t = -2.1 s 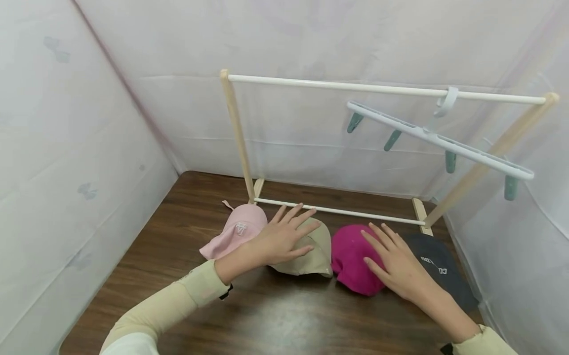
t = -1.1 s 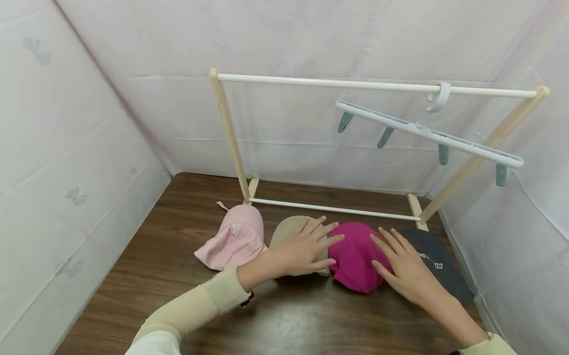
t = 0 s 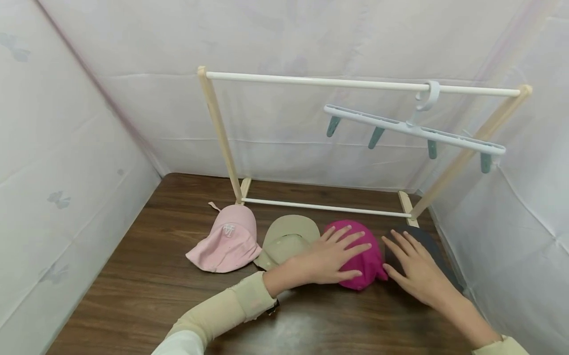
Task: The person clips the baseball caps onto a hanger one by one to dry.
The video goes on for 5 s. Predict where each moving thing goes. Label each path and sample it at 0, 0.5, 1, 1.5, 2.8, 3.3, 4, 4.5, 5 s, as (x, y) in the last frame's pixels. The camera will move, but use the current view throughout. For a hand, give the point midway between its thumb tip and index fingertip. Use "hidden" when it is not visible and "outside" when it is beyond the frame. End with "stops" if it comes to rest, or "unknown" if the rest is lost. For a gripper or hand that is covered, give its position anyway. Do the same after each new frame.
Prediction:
dark gray baseball cap: (430, 250) (430, 250) (430, 250) (430, 250) (430, 250) (421, 256) (420, 256) (423, 256) (446, 261)
left hand: (360, 261) (369, 269) (385, 275) (395, 274) (401, 274) (402, 278) (404, 276) (407, 269) (410, 247)
right hand: (377, 253) (380, 260) (393, 271) (407, 276) (416, 280) (417, 281) (424, 276) (431, 267) (439, 246)

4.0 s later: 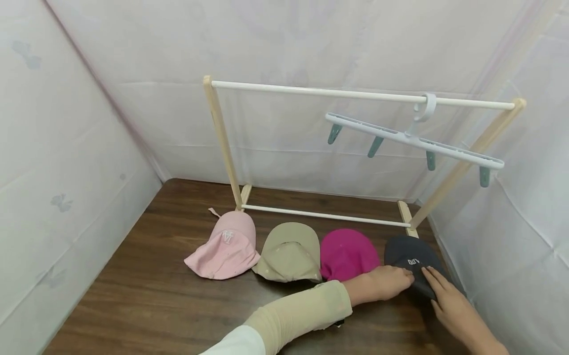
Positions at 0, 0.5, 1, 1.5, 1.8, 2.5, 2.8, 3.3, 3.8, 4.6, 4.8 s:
dark gray baseball cap: (416, 263) (418, 262) (438, 266) (444, 258) (448, 252) (454, 241) (457, 239) (454, 233) (451, 227) (443, 221) (438, 221)
left hand: (403, 286) (406, 279) (409, 256) (407, 240) (412, 234) (415, 216) (420, 209) (429, 202) (424, 189) (418, 180) (414, 182)
right hand: (424, 285) (430, 276) (438, 255) (440, 240) (442, 230) (446, 213) (445, 207) (436, 200) (444, 201) (470, 180) (497, 168)

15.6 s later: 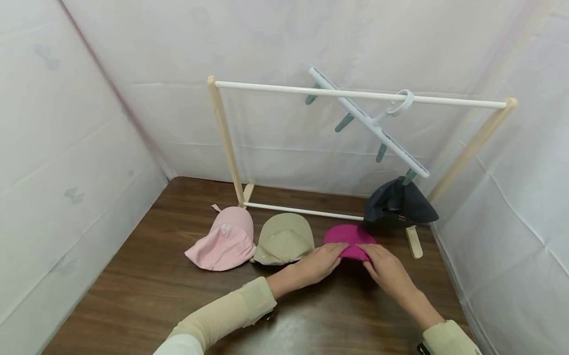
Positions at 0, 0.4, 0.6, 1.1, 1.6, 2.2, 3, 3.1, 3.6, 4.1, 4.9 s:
magenta baseball cap: (349, 242) (348, 241) (349, 242) (360, 243) (361, 242) (358, 236) (358, 230) (356, 228) (356, 221) (356, 217) (354, 202)
left hand: (338, 252) (339, 249) (341, 245) (347, 232) (348, 226) (344, 214) (350, 206) (349, 204) (344, 194) (349, 194) (349, 177)
right hand: (354, 253) (354, 249) (355, 245) (358, 236) (358, 231) (361, 224) (360, 212) (360, 211) (363, 205) (361, 196) (362, 179)

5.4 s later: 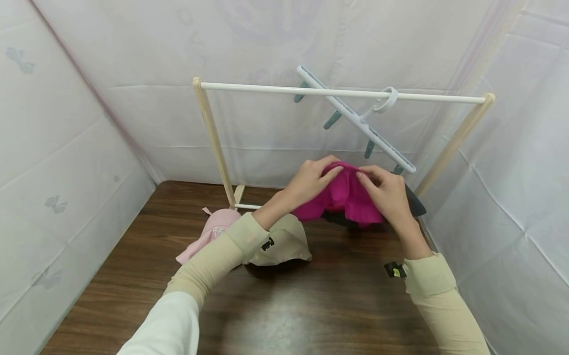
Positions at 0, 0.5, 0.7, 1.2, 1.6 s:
right hand: (352, 172) (351, 166) (356, 160) (367, 157) (366, 144)

